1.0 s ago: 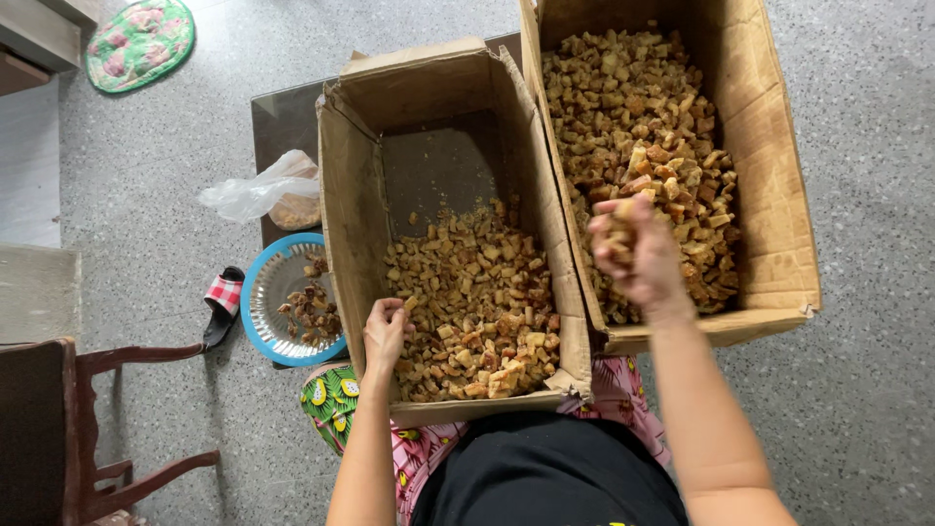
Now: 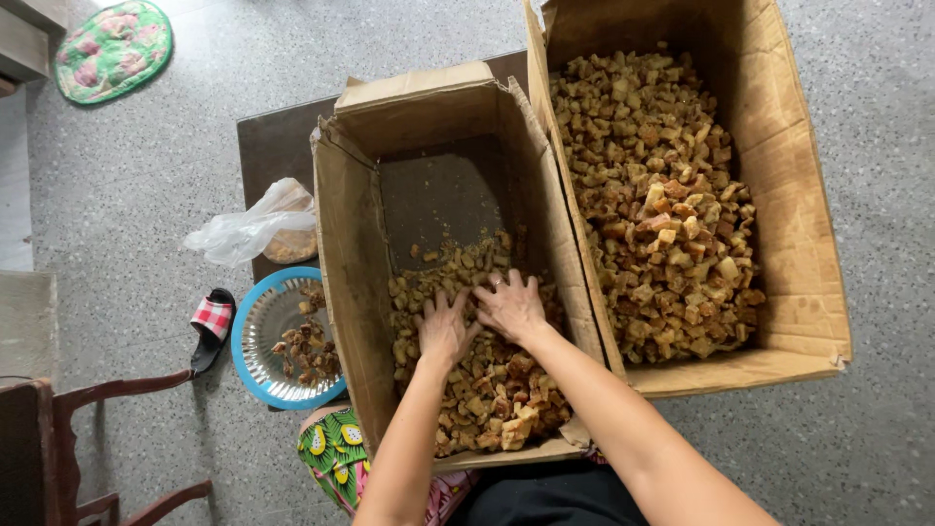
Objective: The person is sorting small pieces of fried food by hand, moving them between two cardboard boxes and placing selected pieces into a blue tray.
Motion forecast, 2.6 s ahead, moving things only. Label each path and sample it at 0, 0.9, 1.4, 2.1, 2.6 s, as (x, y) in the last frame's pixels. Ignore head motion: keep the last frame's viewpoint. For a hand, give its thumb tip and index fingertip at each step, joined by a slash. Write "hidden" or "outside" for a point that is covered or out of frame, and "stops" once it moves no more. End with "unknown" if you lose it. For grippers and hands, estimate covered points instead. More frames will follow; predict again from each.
handful of fried food pieces: hidden (511, 317) (503, 336) (550, 303) (537, 316)
left hand: (483, 322)/(462, 288) (426, 320)/(453, 312) (470, 317)/(485, 309) (529, 379)/(538, 332) (468, 343)/(469, 333)
right hand: (481, 314)/(485, 283) (530, 288)/(502, 290) (518, 297)/(489, 303) (564, 270)/(545, 267) (553, 285)/(528, 277)

